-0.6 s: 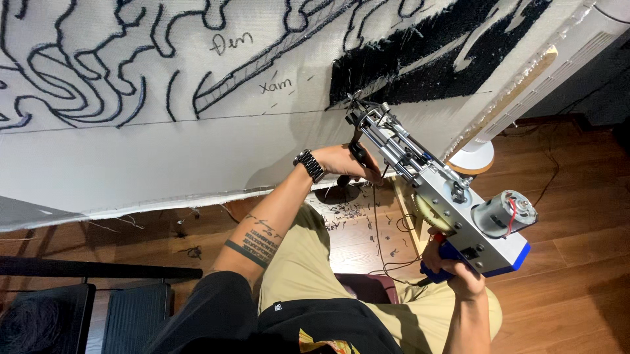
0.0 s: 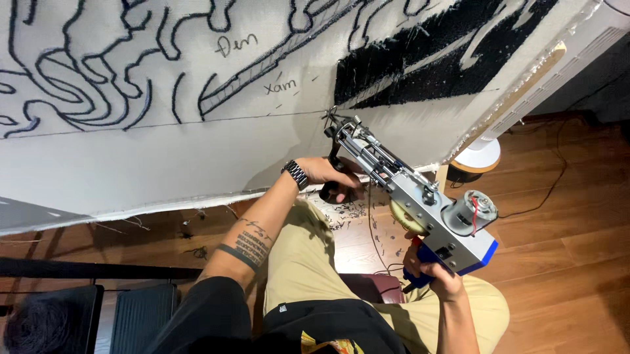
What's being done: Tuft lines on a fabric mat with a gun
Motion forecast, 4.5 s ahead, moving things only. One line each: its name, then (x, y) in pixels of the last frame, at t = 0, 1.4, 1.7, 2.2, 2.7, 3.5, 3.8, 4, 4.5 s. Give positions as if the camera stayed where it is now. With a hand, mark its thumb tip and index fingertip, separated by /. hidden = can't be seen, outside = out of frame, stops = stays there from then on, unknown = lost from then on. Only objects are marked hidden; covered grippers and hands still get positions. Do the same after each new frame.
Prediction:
silver and blue tufting gun: (418, 202) (368, 195) (367, 192) (366, 187) (364, 167) (358, 160) (359, 157) (360, 152) (361, 146)
left hand: (357, 185)/(362, 195) (316, 152)/(300, 162) (316, 151)/(300, 160) (315, 149)/(301, 157) (317, 133)/(302, 137) (306, 127)/(301, 115) (307, 124)/(300, 112) (305, 121)/(299, 110) (306, 113)/(299, 101)
right hand: (423, 267)/(407, 237) (367, 260)/(366, 250) (366, 260)/(363, 251) (365, 258)/(363, 246) (358, 229)/(362, 229) (356, 217)/(358, 217) (358, 211)/(359, 211) (358, 210)/(359, 210) (356, 204)/(361, 202)

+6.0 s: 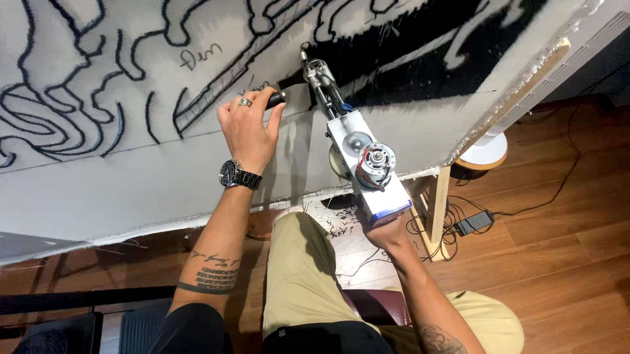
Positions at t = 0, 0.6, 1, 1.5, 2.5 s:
silver and blue tufting gun: (354, 143) (413, 191) (434, 202) (439, 207) (427, 228)
left hand: (283, 105)/(273, 94) (349, 169)/(357, 155) (355, 180)/(367, 179) (360, 188)/(365, 198) (344, 192)/(333, 207)
right hand: (351, 208)/(359, 204) (407, 258)/(412, 254) (429, 275)/(421, 264) (443, 288)/(436, 274) (452, 319)/(452, 280)

